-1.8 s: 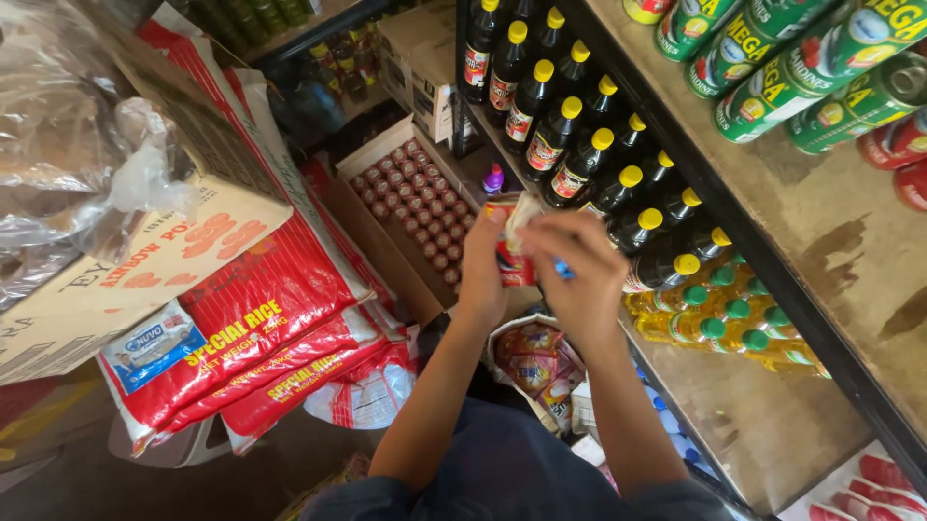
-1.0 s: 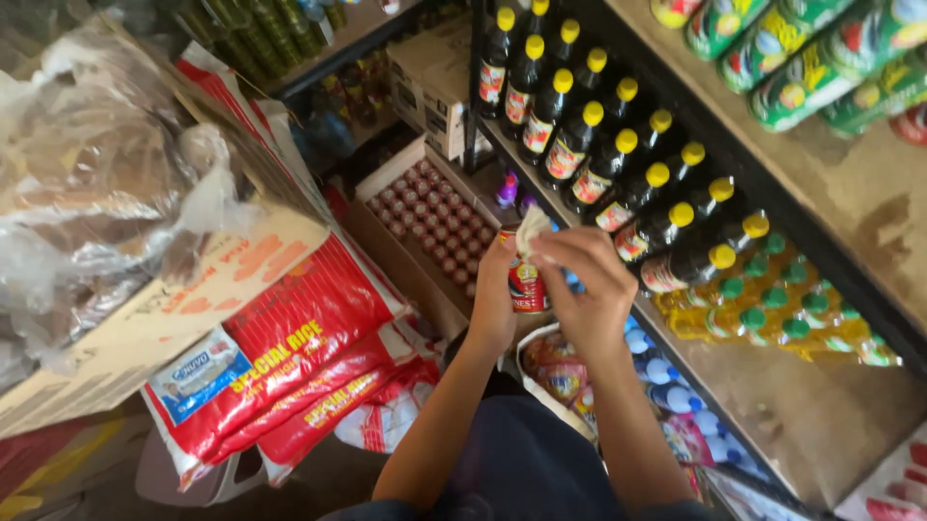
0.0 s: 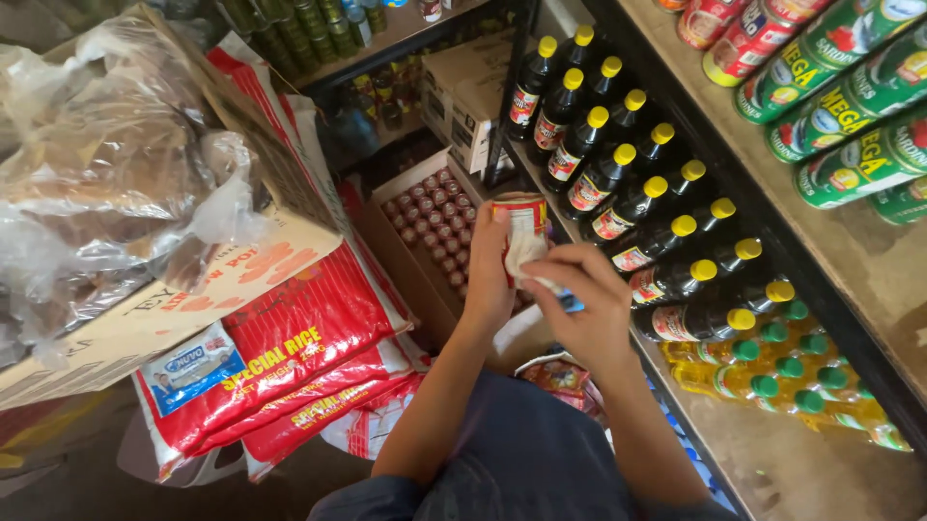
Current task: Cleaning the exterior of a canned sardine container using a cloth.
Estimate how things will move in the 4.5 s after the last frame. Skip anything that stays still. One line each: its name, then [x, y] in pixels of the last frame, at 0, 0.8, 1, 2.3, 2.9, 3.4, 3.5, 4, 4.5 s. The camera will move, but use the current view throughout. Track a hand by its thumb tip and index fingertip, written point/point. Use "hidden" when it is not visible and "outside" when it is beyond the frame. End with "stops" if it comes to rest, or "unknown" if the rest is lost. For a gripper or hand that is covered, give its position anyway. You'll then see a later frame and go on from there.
red sardine can: [520, 232] [528, 235] [542, 261] [548, 252] [525, 230] [529, 239] [545, 258] [548, 245] [542, 247]
small white cloth: [527, 256] [527, 265] [544, 233] [563, 207] [528, 264] [538, 241] [560, 205] [564, 192] [555, 218]
left hand: [514, 213]/[532, 206] [508, 209]/[543, 204] [530, 221]/[544, 215] [532, 226]/[544, 220] [514, 204]/[533, 204] [523, 210]/[535, 207] [540, 225]/[555, 226] [539, 205]/[552, 210] [544, 220]/[561, 216]
right hand: [523, 277]/[523, 266] [535, 265]/[530, 266] [555, 234]/[550, 234] [563, 220]/[562, 220] [520, 277]/[524, 273] [547, 253]/[548, 251] [564, 216]/[561, 211] [562, 205]/[563, 205] [557, 232]/[560, 234]

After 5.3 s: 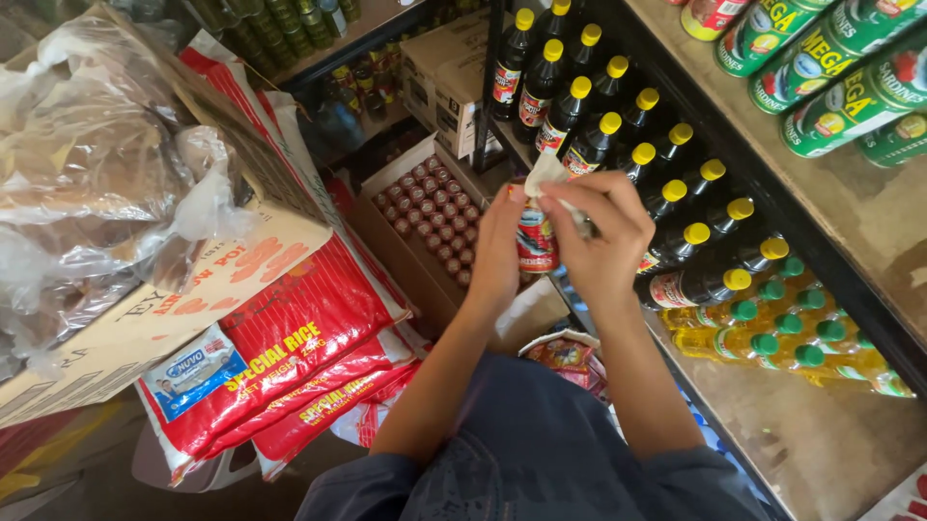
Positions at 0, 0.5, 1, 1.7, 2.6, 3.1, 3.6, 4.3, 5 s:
red sardine can: [535, 232] [526, 232] [516, 225] [527, 230] [529, 222] [511, 204] [508, 204] [535, 230] [509, 202]
small white cloth: [545, 175] [536, 200] [530, 213] [540, 197] [543, 188] [518, 231] [513, 231] [551, 166] [519, 229]
left hand: [537, 183]/[545, 176] [511, 188]/[536, 179] [498, 187]/[522, 197] [516, 192]/[531, 183] [534, 212]/[541, 189] [486, 174]/[514, 180] [486, 178]/[510, 179] [521, 194]/[540, 179] [491, 179]/[508, 169]
right hand: [546, 191]/[545, 186] [542, 211]/[546, 212] [535, 226]/[538, 224] [539, 213]/[545, 207] [524, 193]/[529, 193] [517, 246]/[519, 247] [507, 250]/[510, 243] [547, 178]/[547, 174] [508, 243]/[513, 236]

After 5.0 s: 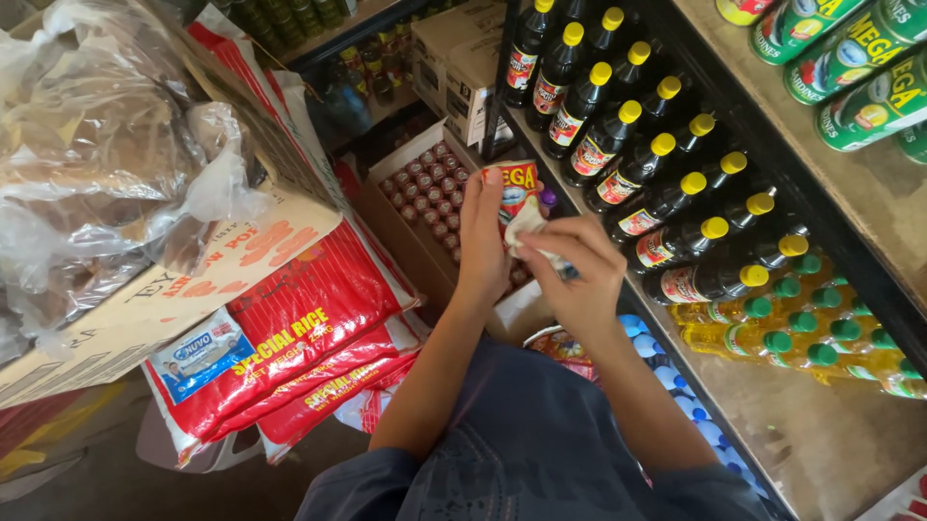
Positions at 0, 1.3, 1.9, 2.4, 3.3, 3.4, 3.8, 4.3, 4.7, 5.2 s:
red sardine can: [517, 201] [537, 229] [524, 204] [513, 203] [526, 229] [519, 207] [529, 233] [523, 223] stops
small white cloth: [527, 229] [551, 193] [529, 228] [520, 227] [540, 211] [523, 232] [543, 203] [529, 220] [536, 208] [529, 221]
left hand: [500, 177]/[518, 168] [518, 182]/[544, 188] [503, 178]/[526, 178] [494, 180]/[513, 176] [513, 190]/[531, 183] [499, 188]/[516, 180] [510, 192]/[530, 185] [505, 191]/[520, 185] [510, 192]/[528, 188] [509, 197]/[529, 191]
right hand: [516, 243]/[521, 236] [543, 212]/[547, 208] [517, 247]/[526, 239] [509, 244]/[518, 234] [529, 227]/[535, 222] [513, 248]/[522, 243] [530, 222]/[537, 214] [521, 240]/[528, 230] [531, 221]/[538, 220] [520, 240]/[526, 235]

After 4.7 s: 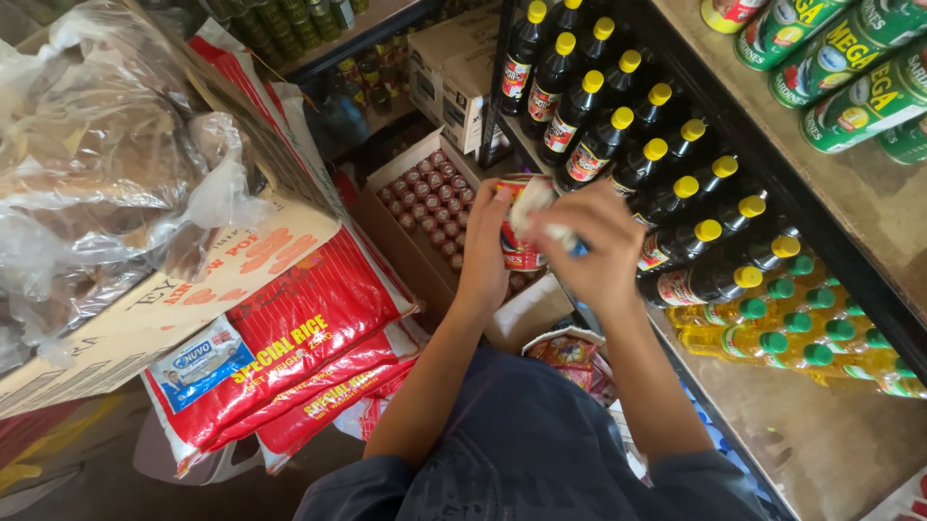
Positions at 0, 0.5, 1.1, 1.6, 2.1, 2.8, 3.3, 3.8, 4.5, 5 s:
red sardine can: [520, 226] [518, 227] [527, 228] [531, 236] [540, 236] [524, 216] [527, 230] [537, 240] [509, 204] [521, 215]
small white cloth: [532, 207] [525, 220] [539, 213] [547, 194] [563, 184] [529, 228] [539, 193] [550, 181] [517, 241] [529, 223]
left hand: [506, 192]/[524, 188] [506, 198]/[525, 192] [516, 195]/[529, 185] [516, 199]/[531, 198] [535, 201]/[550, 198] [507, 187]/[525, 173] [513, 188]/[536, 190] [525, 205]/[541, 192] [499, 184]/[518, 178] [505, 186]/[518, 178]
right hand: [527, 220]/[534, 219] [517, 239]/[523, 234] [533, 227]/[540, 224] [540, 211]/[548, 202] [552, 197]/[564, 189] [524, 244]/[533, 237] [531, 201]/[538, 210] [546, 191]/[550, 188] [506, 253]/[514, 246] [526, 229]/[537, 233]

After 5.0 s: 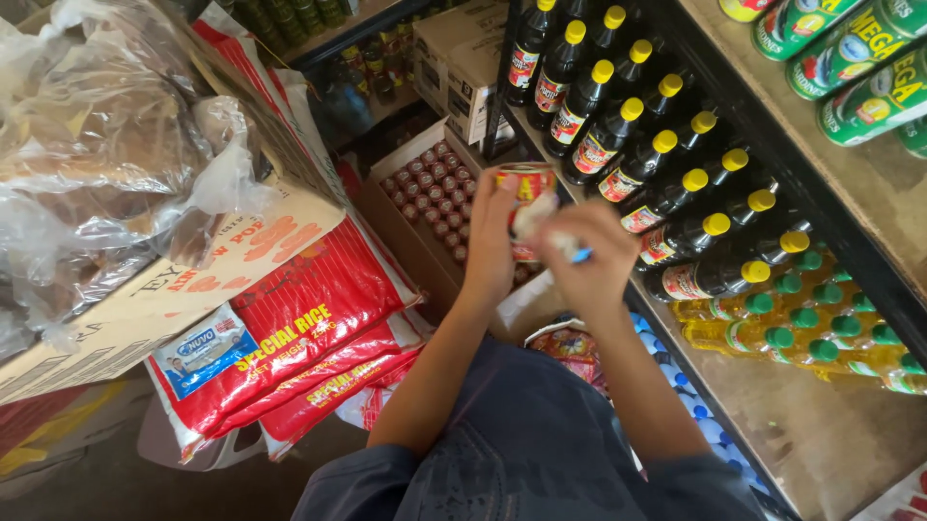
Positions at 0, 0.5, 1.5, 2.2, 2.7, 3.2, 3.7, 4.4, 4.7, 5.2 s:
red sardine can: [526, 211] [533, 225] [543, 232] [522, 207] [531, 223] [536, 228] [539, 237] [543, 216] [565, 245] [543, 222]
small white cloth: [535, 220] [548, 199] [560, 177] [529, 232] [543, 220] [555, 208] [560, 183] [552, 245] [592, 204] [565, 200]
left hand: [511, 182]/[523, 174] [524, 183]/[546, 180] [532, 196]/[554, 187] [508, 187]/[517, 177] [515, 189]/[526, 183] [521, 189]/[539, 183] [527, 196]/[551, 191] [529, 188]/[539, 175] [561, 202]/[575, 184] [529, 182]/[543, 168]
right hand: [531, 225]/[542, 230] [540, 208]/[550, 213] [548, 188]/[564, 184] [513, 248]/[526, 243] [539, 229]/[549, 230] [549, 214]/[560, 216] [551, 194]/[563, 194] [537, 259]/[551, 253] [576, 219]/[588, 220] [555, 217]/[565, 216]

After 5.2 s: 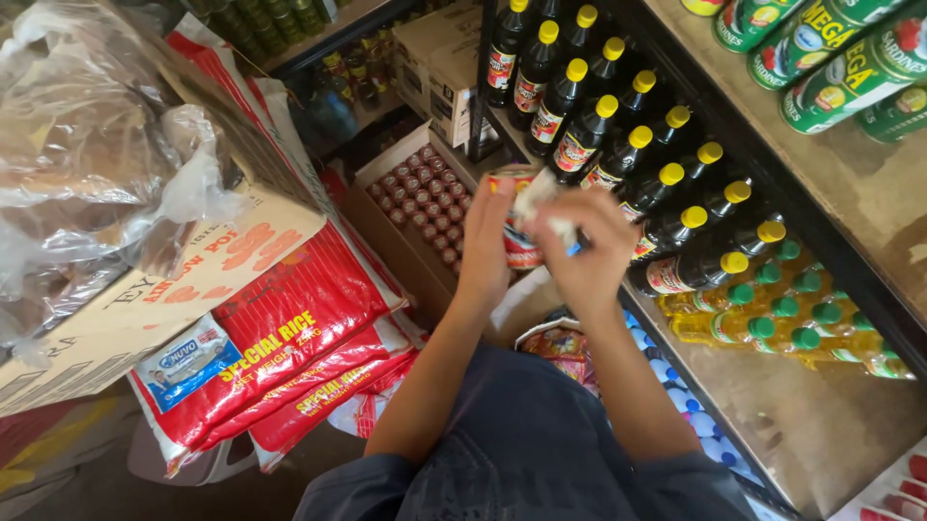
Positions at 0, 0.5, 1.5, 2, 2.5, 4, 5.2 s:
red sardine can: [519, 220] [520, 210] [506, 206] [508, 215] [516, 223] [524, 233] [505, 221]
small white cloth: [536, 197] [541, 213] [519, 227] [523, 221] [534, 205] [544, 185] [517, 221]
left hand: [503, 181]/[517, 167] [509, 174]/[516, 155] [484, 174]/[494, 160] [490, 180]/[499, 168] [506, 175]/[504, 169] [526, 195]/[537, 184] [496, 187]/[506, 175]
right hand: [527, 214]/[538, 213] [524, 232]/[540, 224] [504, 243]/[520, 237] [515, 231]/[529, 230] [523, 214]/[538, 213] [534, 191]/[547, 191] [502, 239]/[518, 235]

